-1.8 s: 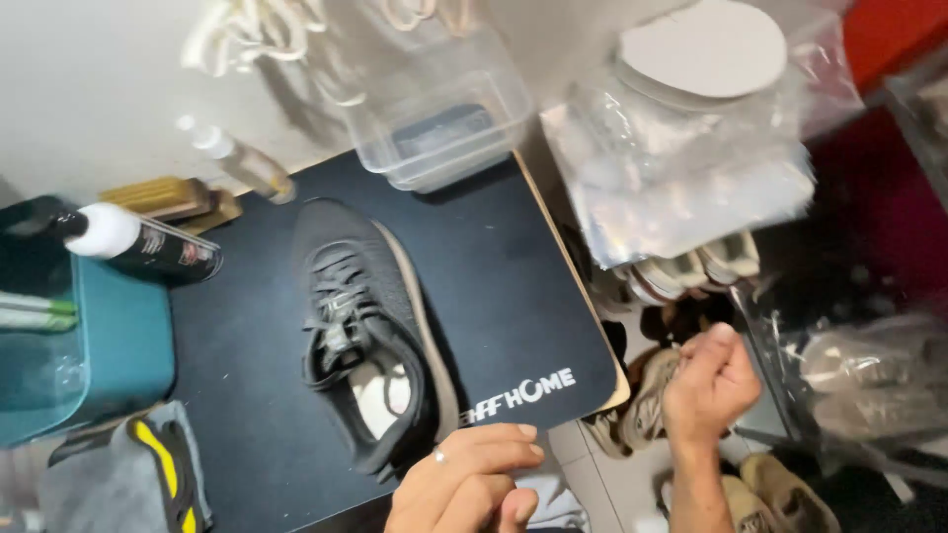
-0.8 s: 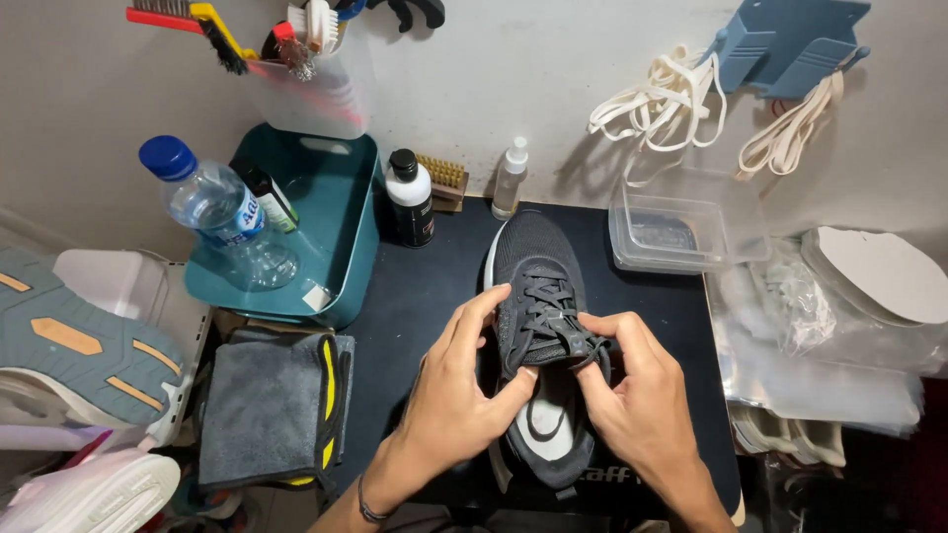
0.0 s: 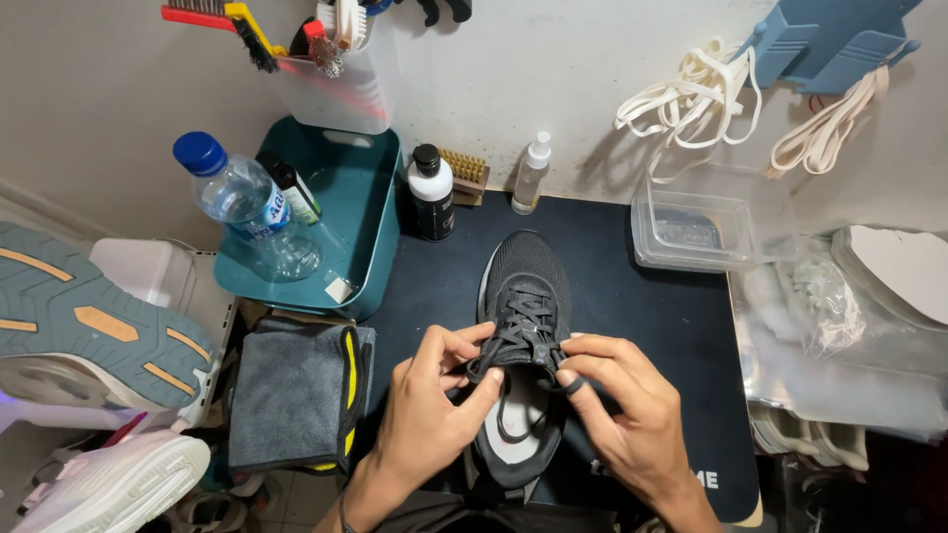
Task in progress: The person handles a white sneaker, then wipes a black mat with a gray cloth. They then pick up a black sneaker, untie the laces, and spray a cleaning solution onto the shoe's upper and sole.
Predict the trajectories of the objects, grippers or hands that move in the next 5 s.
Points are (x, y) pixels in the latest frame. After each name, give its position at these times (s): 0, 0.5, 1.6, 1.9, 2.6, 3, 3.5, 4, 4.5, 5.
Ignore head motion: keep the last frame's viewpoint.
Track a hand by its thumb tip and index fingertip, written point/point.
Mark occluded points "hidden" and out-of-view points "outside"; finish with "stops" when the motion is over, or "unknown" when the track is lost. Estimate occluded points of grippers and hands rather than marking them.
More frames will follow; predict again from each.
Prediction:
black sneaker with white sole: (521, 360) (518, 363) (527, 381) (529, 387) (541, 386) (547, 377) (535, 376) (533, 371) (531, 364) (527, 360)
left hand: (496, 374)/(471, 364) (423, 329)/(415, 332) (480, 359)/(448, 349) (514, 403)/(511, 432) (520, 323)/(566, 353) (548, 316)/(581, 383) (550, 309)/(555, 328) (536, 270)/(558, 325) (520, 262)/(562, 331) (508, 265)/(585, 333)
right hand: (567, 374)/(565, 368) (687, 347)/(666, 342) (528, 416)/(539, 409) (538, 434)/(531, 398) (527, 472)/(516, 484) (585, 371)/(559, 337) (557, 346)/(541, 330) (544, 334)/(532, 332) (542, 340)/(533, 338) (524, 386)/(529, 384)

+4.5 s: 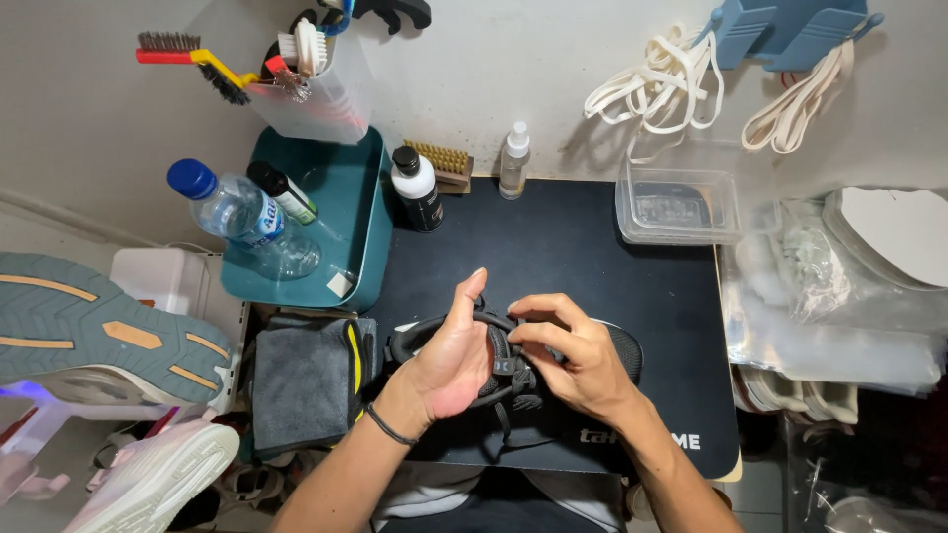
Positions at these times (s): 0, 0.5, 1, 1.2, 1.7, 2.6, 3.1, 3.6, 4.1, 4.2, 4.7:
left hand: (491, 271)/(536, 330) (483, 272)/(557, 330) (477, 274)/(556, 315) (485, 278)/(556, 322) (502, 287)/(556, 336) (522, 283)/(553, 304) (496, 263)/(488, 290) (492, 275)/(570, 314) (493, 276)/(576, 316) (495, 283)/(570, 313) (498, 295)/(569, 319)
right hand: (519, 338)/(510, 337) (505, 380)/(510, 378) (520, 397)/(525, 403) (526, 391)/(532, 403) (531, 355)/(529, 344) (527, 341)/(534, 347) (559, 338)/(559, 335) (549, 367)/(526, 361) (550, 356)/(543, 361) (570, 341)/(559, 335) (534, 343)/(539, 352)

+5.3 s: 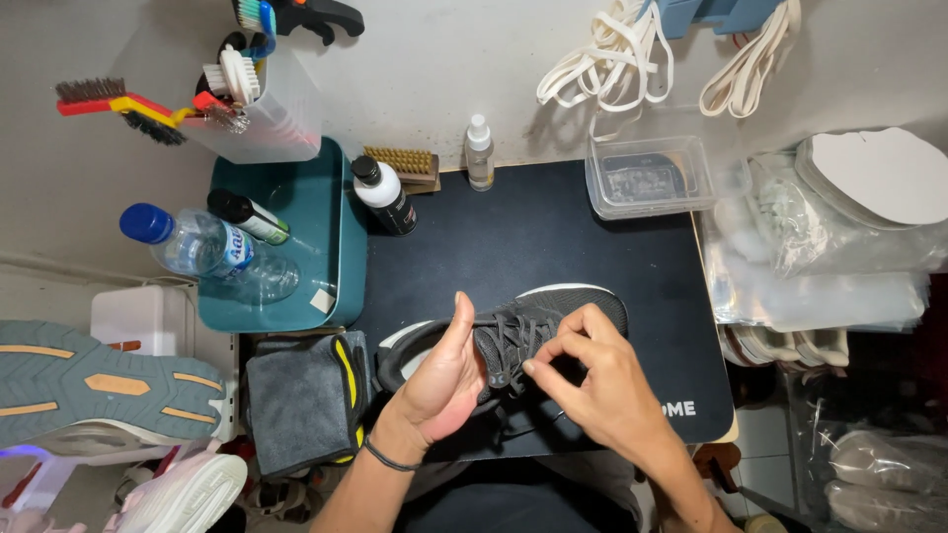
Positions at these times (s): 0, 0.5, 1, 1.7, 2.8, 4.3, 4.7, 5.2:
left hand: (463, 289)/(542, 300) (461, 284)/(537, 292) (458, 285)/(541, 301) (487, 304)/(545, 313) (473, 300)/(555, 311) (464, 309)/(527, 301) (448, 315)/(506, 292) (435, 322)/(491, 288)
right hand: (530, 366)/(538, 366) (533, 350)/(537, 352) (541, 356)/(542, 364) (561, 320)/(556, 320) (542, 339)/(547, 336) (500, 395)/(523, 357) (540, 383)/(532, 353) (529, 357)/(508, 308)

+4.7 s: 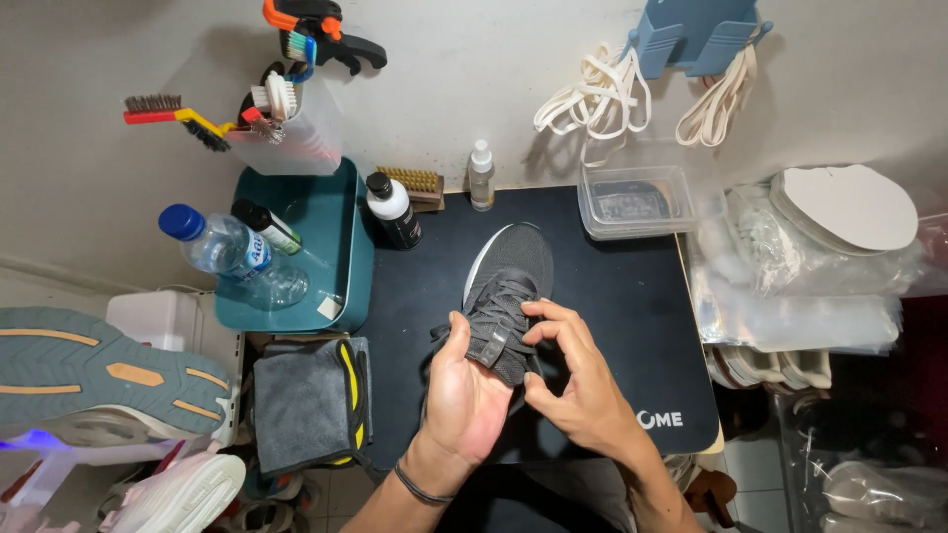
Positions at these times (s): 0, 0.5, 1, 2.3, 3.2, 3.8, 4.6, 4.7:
black sneaker with white sole: (501, 326) (498, 324) (498, 347) (498, 348) (508, 351) stops
small clear spray bottle: (481, 178) (481, 178) (481, 178) (481, 178) (507, 205) (551, 274) (611, 309) (603, 321)
small clear bottle cap: (481, 148) (481, 148) (481, 148) (481, 148) (494, 173) (490, 187) (485, 204) (485, 205)
left hand: (451, 312)/(504, 294) (439, 317)/(490, 289) (479, 365)/(440, 317) (501, 362)/(471, 372) (443, 234)/(434, 201) (510, 218)/(505, 268) (480, 223)/(482, 184) (489, 224)/(477, 208)
right hand: (534, 379)/(528, 349) (524, 355)/(506, 307) (535, 329)/(512, 307) (524, 330)/(513, 297) (492, 220)/(499, 190) (513, 258)/(538, 270) (576, 335)/(588, 312) (571, 354)/(589, 329)

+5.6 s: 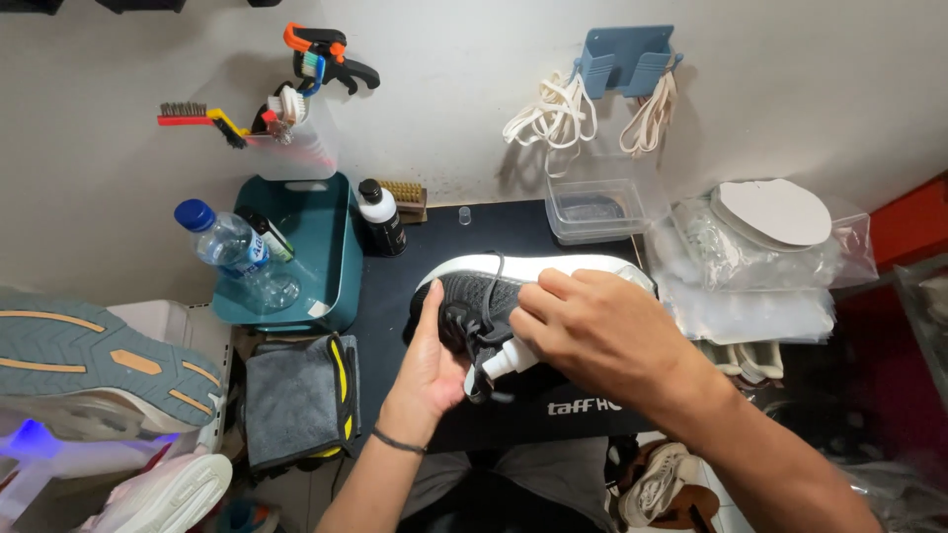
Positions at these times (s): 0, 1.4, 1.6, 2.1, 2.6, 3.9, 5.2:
black sneaker with white sole: (511, 308) (469, 234) (473, 232) (491, 254) (494, 263) (504, 275) (508, 260)
small clear spray bottle: (515, 357) (568, 359) (582, 360) (527, 335) (520, 332) (535, 334) (578, 325)
left hand: (440, 280)/(488, 291) (402, 259)/(448, 241) (405, 259)/(450, 236) (413, 260)/(446, 244) (412, 268)/(442, 246) (438, 311)/(420, 270) (407, 276)/(465, 290)
right hand: (536, 321)/(550, 334) (578, 347)/(557, 298) (590, 348)/(619, 267) (507, 354)/(519, 309) (504, 342)/(519, 306) (525, 338)/(535, 334) (565, 321)/(548, 303)

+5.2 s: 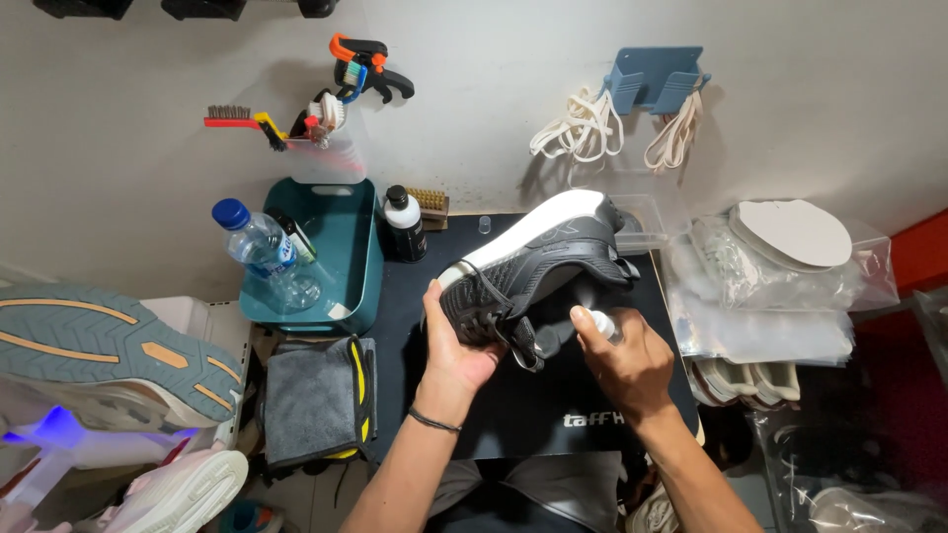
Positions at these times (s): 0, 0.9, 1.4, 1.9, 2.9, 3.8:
black sneaker with white sole: (530, 266) (527, 272) (529, 272) (518, 316) (506, 351) (500, 356)
small clear spray bottle: (604, 332) (585, 351) (572, 361) (697, 383) (571, 378) (514, 209)
left hand: (431, 278)/(486, 295) (429, 274)/(475, 284) (436, 271)/(481, 278) (439, 266)/(468, 281) (473, 264)/(464, 261) (453, 269)/(454, 275)
right hand: (587, 328)/(572, 309) (572, 357)/(572, 303) (553, 344)/(571, 294) (674, 386)/(687, 290) (542, 384)/(536, 363) (498, 222)/(519, 196)

